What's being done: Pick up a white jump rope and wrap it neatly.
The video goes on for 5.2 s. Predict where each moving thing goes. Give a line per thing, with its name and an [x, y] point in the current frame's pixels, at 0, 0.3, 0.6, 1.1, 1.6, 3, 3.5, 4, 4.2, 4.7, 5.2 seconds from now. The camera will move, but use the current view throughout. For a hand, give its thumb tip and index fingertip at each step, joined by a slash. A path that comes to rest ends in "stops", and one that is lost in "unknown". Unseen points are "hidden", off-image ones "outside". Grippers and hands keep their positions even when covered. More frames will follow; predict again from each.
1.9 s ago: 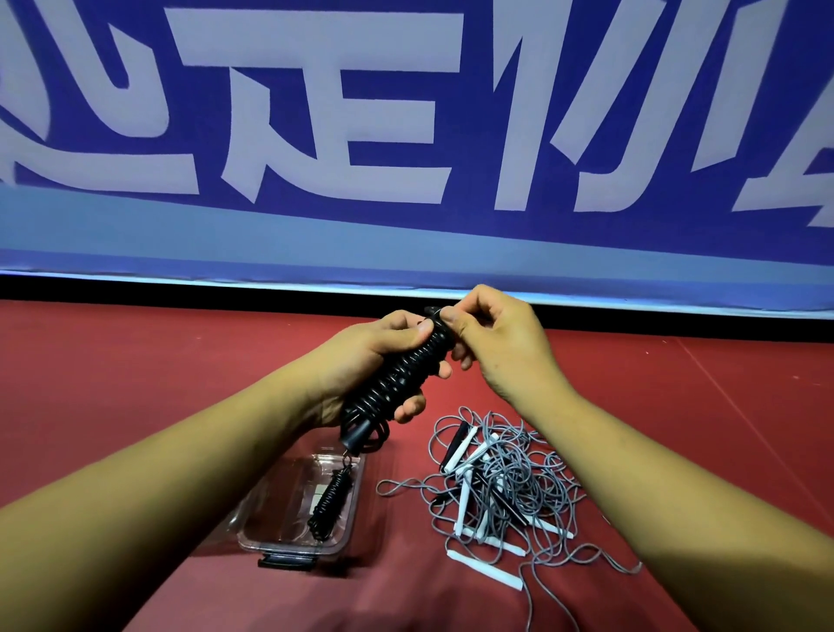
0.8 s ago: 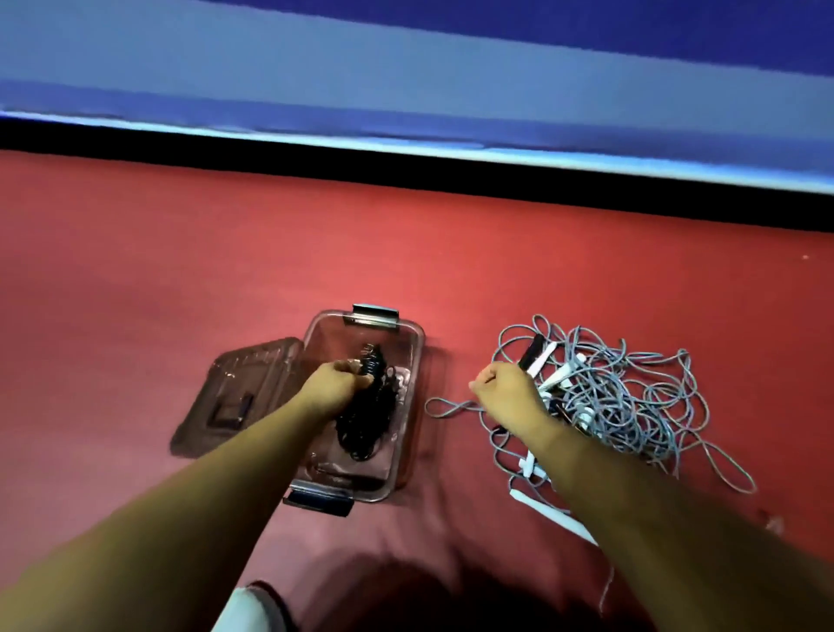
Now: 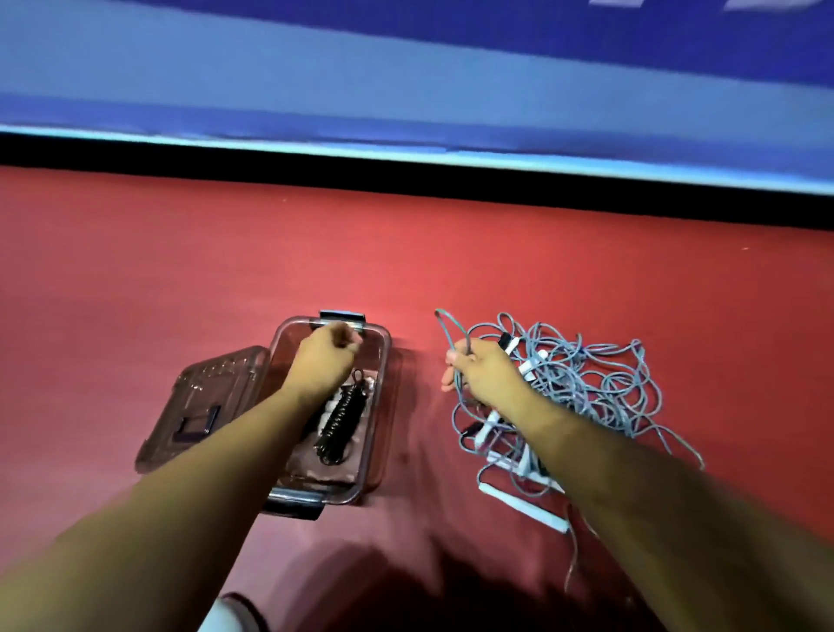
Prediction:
white-handled jump rope with grey cord: [459, 354] [562, 235] [771, 84] [712, 75] [787, 131] [719, 157] [818, 192] [740, 332] [651, 348] [325, 453] [469, 402]
tangled pile of jump ropes: [563, 407] [611, 478] [708, 606] [708, 606] [708, 606] [591, 526] [607, 561] [562, 535] stops
left hand: [354, 342]/[360, 346] [551, 385]/[562, 321] [655, 230]/[676, 271] outside [629, 259]/[628, 320] [677, 93]/[720, 125] [656, 337]/[624, 375] outside [701, 272]/[655, 295] [414, 328]/[398, 339] [670, 361]/[708, 348]
right hand: [454, 353]/[455, 363] [555, 201]/[555, 206] outside [685, 228]/[656, 288] outside outside unknown

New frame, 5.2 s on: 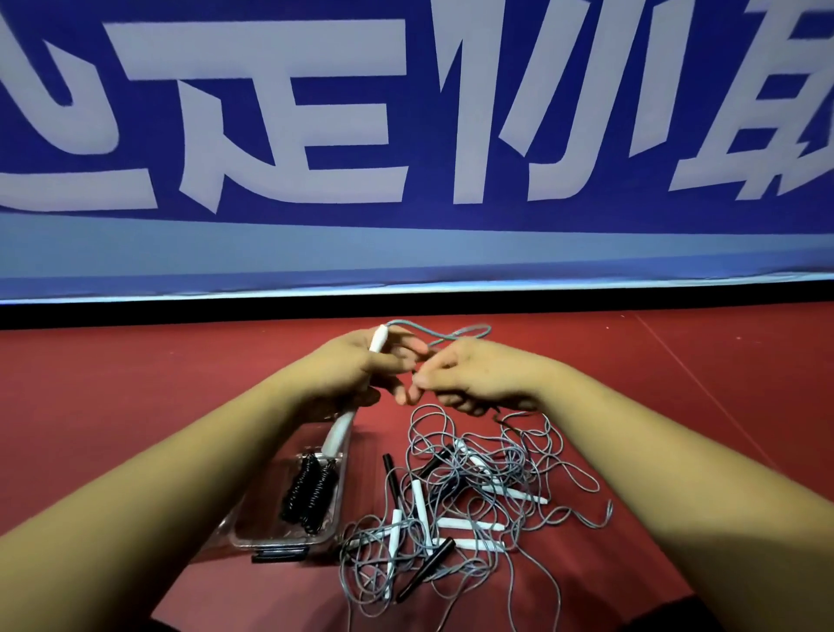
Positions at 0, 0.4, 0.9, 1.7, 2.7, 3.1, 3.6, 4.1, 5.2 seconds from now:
white-handled jump rope with grey cord: [358, 388] [317, 356] [350, 392] [355, 393] [330, 361] [282, 378] [331, 364] [270, 359] [317, 384]
left hand: [412, 366]/[422, 361] [343, 305]/[344, 313] [401, 359]/[414, 369] [413, 363]/[417, 381] [365, 323]/[376, 329] [326, 344]/[324, 356] [392, 315]/[385, 345] [310, 315]/[308, 336] [390, 347]/[390, 365]
right hand: [417, 381]/[420, 407] [444, 349]/[454, 380] [411, 347]/[421, 377] [417, 367]/[421, 385] [429, 373]/[446, 387] [449, 359]/[451, 379] [425, 364]/[436, 375] [444, 372]/[450, 388] [385, 330]/[387, 354]

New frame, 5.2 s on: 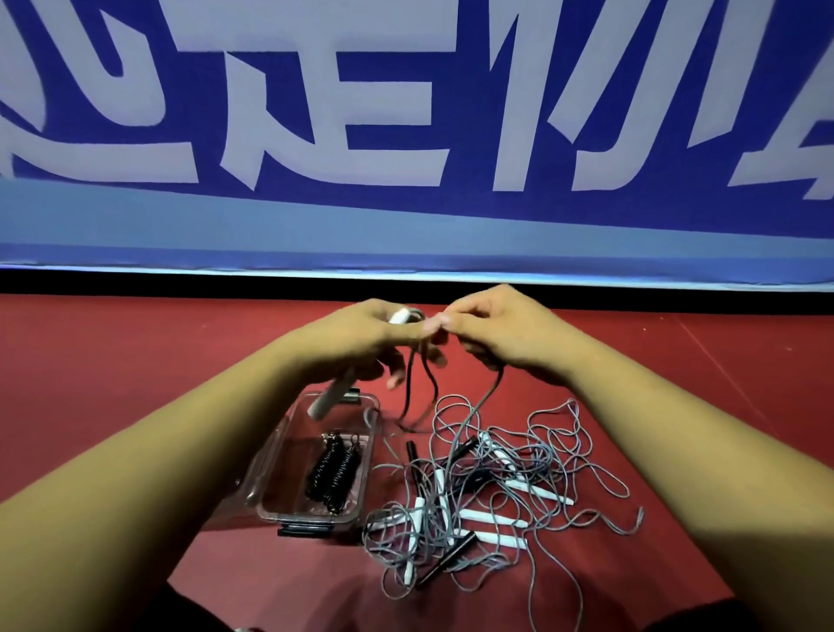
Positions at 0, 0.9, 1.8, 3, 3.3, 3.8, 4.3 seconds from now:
white-handled jump rope with grey cord: [361, 364] [361, 325] [345, 307] [331, 323] [308, 377] [281, 375] [391, 385]
left hand: [438, 331]/[435, 350] [405, 260]/[395, 280] [381, 234]/[373, 255] [331, 226]/[363, 257] [366, 374]/[338, 365] [307, 400]/[327, 396] [434, 345]/[446, 358]
right hand: [435, 312]/[435, 338] [464, 352]/[477, 366] [478, 401]/[486, 411] [483, 393]/[488, 406] [486, 351]/[480, 372] [550, 306]/[536, 318] [494, 305]/[494, 301]

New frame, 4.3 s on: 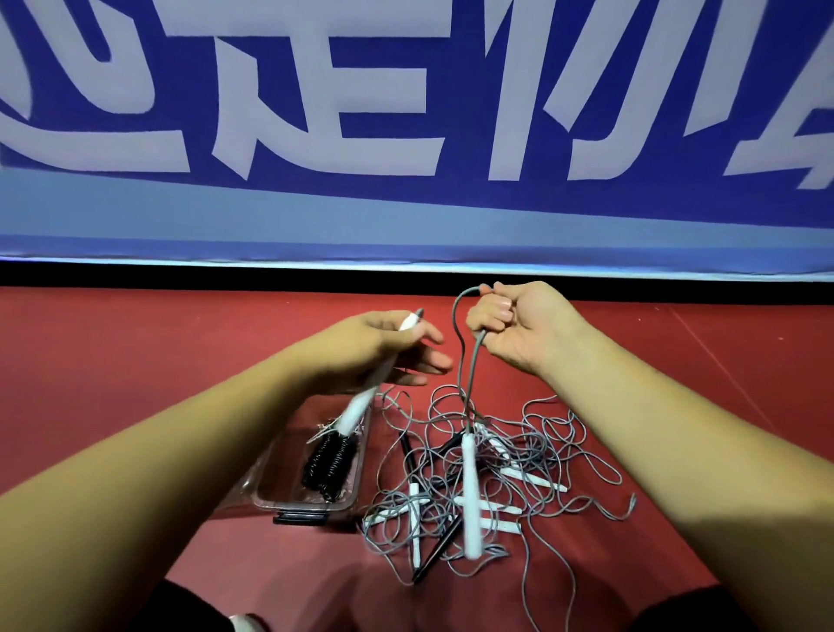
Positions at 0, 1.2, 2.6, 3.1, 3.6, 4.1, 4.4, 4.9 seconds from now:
white-handled jump rope with grey cord: [384, 371] [407, 371] [432, 335] [350, 243] [342, 253] [354, 226] [403, 247] [408, 294]
left hand: [427, 331]/[440, 344] [452, 366]/[442, 356] [440, 357]/[453, 366] [370, 244]/[373, 257] [351, 236]/[388, 242] [388, 242]/[372, 247] [409, 283]/[402, 282] [420, 317]/[406, 328]
right hand: [487, 292]/[487, 287] [467, 323]/[457, 318] [503, 290]/[486, 293] [453, 321]/[442, 338] [405, 341]/[395, 360] [390, 344]/[397, 353] [443, 308]/[433, 313] [491, 310]/[510, 318]

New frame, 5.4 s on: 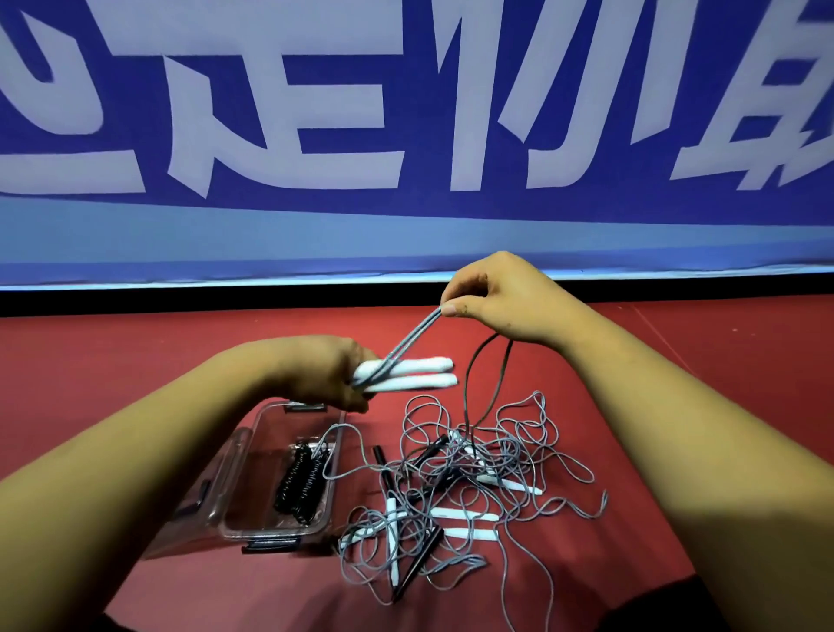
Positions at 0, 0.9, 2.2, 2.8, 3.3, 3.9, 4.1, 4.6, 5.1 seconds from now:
white-handled jump rope with grey cord: [384, 375] [287, 276] [391, 307] [341, 323] [397, 386] [380, 307] [353, 294] [354, 357] [407, 375]
left hand: [363, 404]/[357, 393] [282, 311]/[276, 304] [401, 339]/[391, 300] [325, 348]/[317, 326] [390, 410]/[380, 389] [389, 341]/[386, 322] [365, 322]/[341, 307] [342, 376]/[342, 359] [403, 404]/[387, 388]
right hand: [442, 308]/[444, 313] [382, 360]/[377, 385] [415, 358]/[415, 357] [381, 384]/[380, 388] [415, 341]/[422, 327] [404, 343]/[404, 369] [395, 345]/[394, 365] [383, 341]/[388, 354] [425, 329]/[432, 330]

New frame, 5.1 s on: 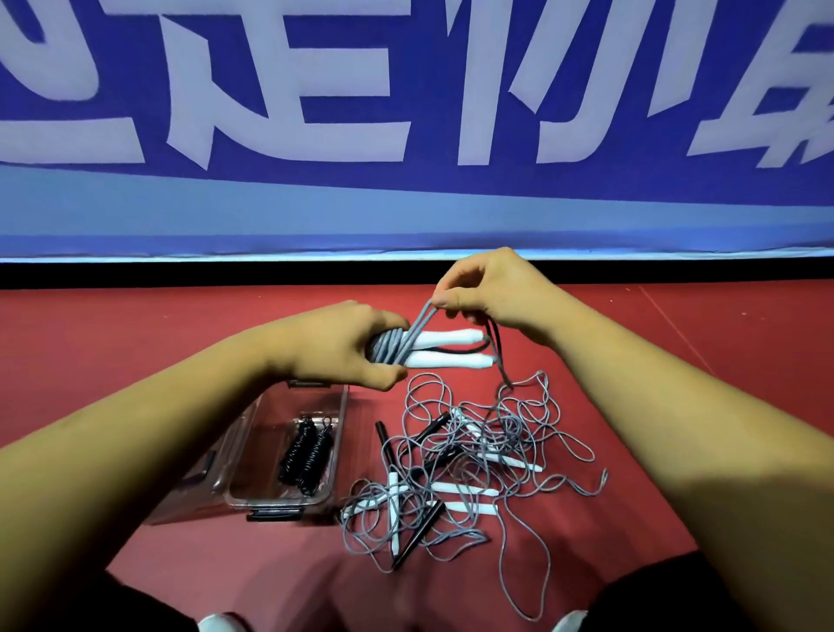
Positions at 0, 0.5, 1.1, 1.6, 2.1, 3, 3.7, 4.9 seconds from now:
white-handled jump rope with grey cord: [410, 348] [370, 264] [386, 350] [415, 332] [356, 268] [398, 349] [367, 283] [382, 275]
left hand: [405, 377]/[389, 361] [385, 285]/[372, 279] [380, 376]/[366, 351] [417, 360]/[433, 307] [370, 293]/[355, 273] [404, 374]/[390, 352] [374, 311]/[359, 287] [395, 285]/[416, 250]
right hand: [429, 302]/[436, 303] [412, 336]/[396, 349] [391, 307]/[395, 310] [443, 341]/[428, 342] [418, 333]/[418, 353] [422, 311]/[423, 315] [398, 337]/[403, 363] [413, 309]/[400, 330]

